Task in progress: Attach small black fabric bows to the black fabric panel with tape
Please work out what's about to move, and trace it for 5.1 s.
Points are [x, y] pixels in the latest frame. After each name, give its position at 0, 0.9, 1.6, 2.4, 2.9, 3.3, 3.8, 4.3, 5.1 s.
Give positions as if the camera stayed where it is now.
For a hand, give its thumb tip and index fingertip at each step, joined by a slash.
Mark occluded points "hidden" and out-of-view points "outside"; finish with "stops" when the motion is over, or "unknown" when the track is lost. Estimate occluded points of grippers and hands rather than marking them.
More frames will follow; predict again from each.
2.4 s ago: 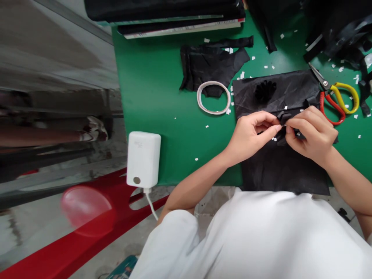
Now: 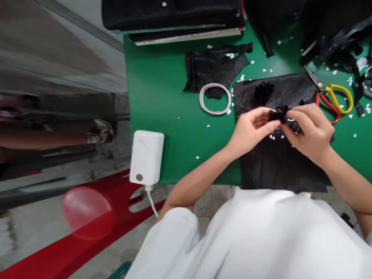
black fabric bow: [281, 115] [276, 113] [271, 124] stops
white tape roll: [215, 99] [215, 99] [215, 99] [217, 80] [240, 78] [270, 104] [276, 113] [275, 109] [210, 101]
scissors with red and yellow handles: [328, 95] [328, 95] [328, 95] [347, 87] [314, 114] [307, 117] [306, 117] [307, 116] [336, 103]
left hand: [288, 125]/[278, 117] [283, 122]/[273, 115] [264, 102]/[262, 95] [227, 95]/[226, 91] [245, 98]/[245, 69] [269, 119]/[273, 96] [271, 125]/[281, 106] [269, 122]/[277, 110] [231, 104]/[231, 89]
right hand: [282, 121]/[280, 119] [315, 101]/[305, 100] [306, 105]/[303, 96] [334, 91]/[344, 97] [292, 116]/[309, 102] [294, 116]/[306, 104] [296, 115]/[301, 108] [301, 110]/[307, 110] [328, 101]/[352, 107]

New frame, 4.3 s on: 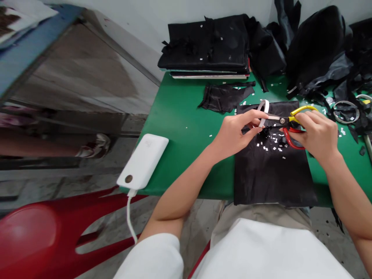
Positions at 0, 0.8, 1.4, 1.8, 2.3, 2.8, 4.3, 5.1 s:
black fabric bow: [264, 135] [264, 135] [266, 136] [271, 128] [271, 127] [271, 128] stops
white tape roll: [263, 113] [217, 115] [220, 118] stops
scissors with red and yellow handles: [289, 123] [314, 121] [315, 125] stops
left hand: [261, 128]/[267, 119] [232, 120]/[234, 110] [258, 119]/[260, 121] [268, 132]/[270, 133] [272, 135]/[269, 133] [272, 136]/[268, 131] [275, 138]/[260, 126] [273, 137]/[261, 125]
right hand: [287, 125]/[292, 126] [311, 123]/[328, 125] [264, 141]/[271, 137] [274, 133]/[272, 136] [273, 132]/[273, 135] [271, 133]/[273, 137] [274, 136]/[273, 141] [272, 133]/[272, 137]

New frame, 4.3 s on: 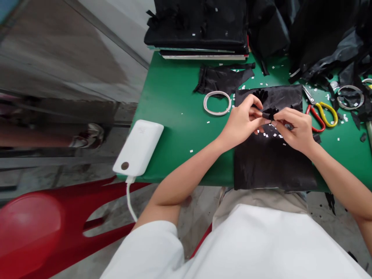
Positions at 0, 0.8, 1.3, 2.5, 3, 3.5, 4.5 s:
left hand: [276, 123]/[260, 111] [273, 122]/[261, 109] [269, 119]/[262, 111] [270, 120]/[263, 112] [272, 121]/[263, 111] stops
right hand: [275, 120]/[273, 126] [272, 118]/[272, 122] [274, 118]/[275, 121] [274, 121]/[273, 123] [273, 117]/[273, 119] [272, 117]/[277, 119] [269, 121]/[274, 122]

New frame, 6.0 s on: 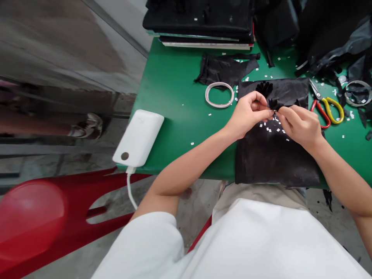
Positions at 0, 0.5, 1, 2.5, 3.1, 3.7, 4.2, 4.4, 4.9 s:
left hand: [272, 114]/[264, 105] [273, 117]/[260, 107] [274, 118]/[261, 109] [275, 119]/[261, 110] [274, 118]/[261, 110] [273, 113]/[260, 107] [274, 112]/[264, 107] [273, 110]/[270, 108] [276, 113]/[275, 117]
right hand: [280, 113]/[278, 117] [278, 115]/[278, 120] [279, 115]/[278, 121] [281, 116]/[278, 120] [280, 116]/[279, 120] [279, 111]/[284, 120] [276, 115]/[284, 119] [278, 113]/[288, 118] [277, 112]/[285, 118]

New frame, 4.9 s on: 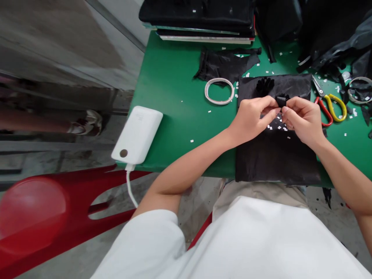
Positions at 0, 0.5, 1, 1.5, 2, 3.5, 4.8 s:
black fabric bow: [282, 102] [282, 102] [282, 102] [286, 97] [293, 91] [277, 109] [278, 108]
left hand: [278, 110]/[276, 114] [275, 110]/[275, 116] [275, 111]/[274, 116] [264, 114]/[271, 114] [278, 106]/[276, 112] [279, 111]/[273, 103] [276, 107]/[272, 101]
right hand: [279, 109]/[286, 115] [279, 112]/[285, 118] [279, 112]/[286, 118] [284, 102]/[290, 112] [289, 97]/[294, 108] [278, 116]/[284, 122] [277, 115]/[290, 112]

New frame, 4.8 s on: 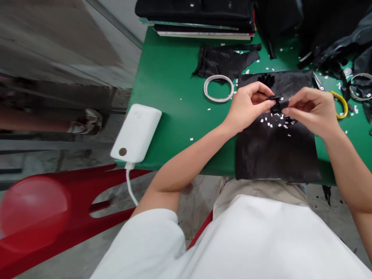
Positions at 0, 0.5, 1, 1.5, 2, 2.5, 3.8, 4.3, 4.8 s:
black fabric bow: [278, 105] [277, 106] [277, 106] [279, 106] [281, 107] [282, 106] [280, 97] [279, 97] [277, 101]
white tape roll: [219, 88] [219, 88] [219, 88] [219, 88] [219, 88] [219, 88] [219, 88] [219, 88] [231, 84]
left hand: [276, 104]/[272, 98] [279, 106]/[272, 101] [283, 106]/[272, 101] [281, 112]/[277, 99] [289, 118]/[284, 96] [286, 108]/[280, 100] [281, 104]/[281, 88] [276, 104]/[276, 89] [234, 86]/[234, 84]
right hand: [278, 112]/[290, 109] [274, 114]/[280, 115] [274, 114]/[282, 111] [284, 113]/[297, 119] [285, 116]/[298, 120] [285, 109]/[286, 113] [279, 109]/[283, 101] [280, 107]/[281, 104] [281, 106]/[281, 106]

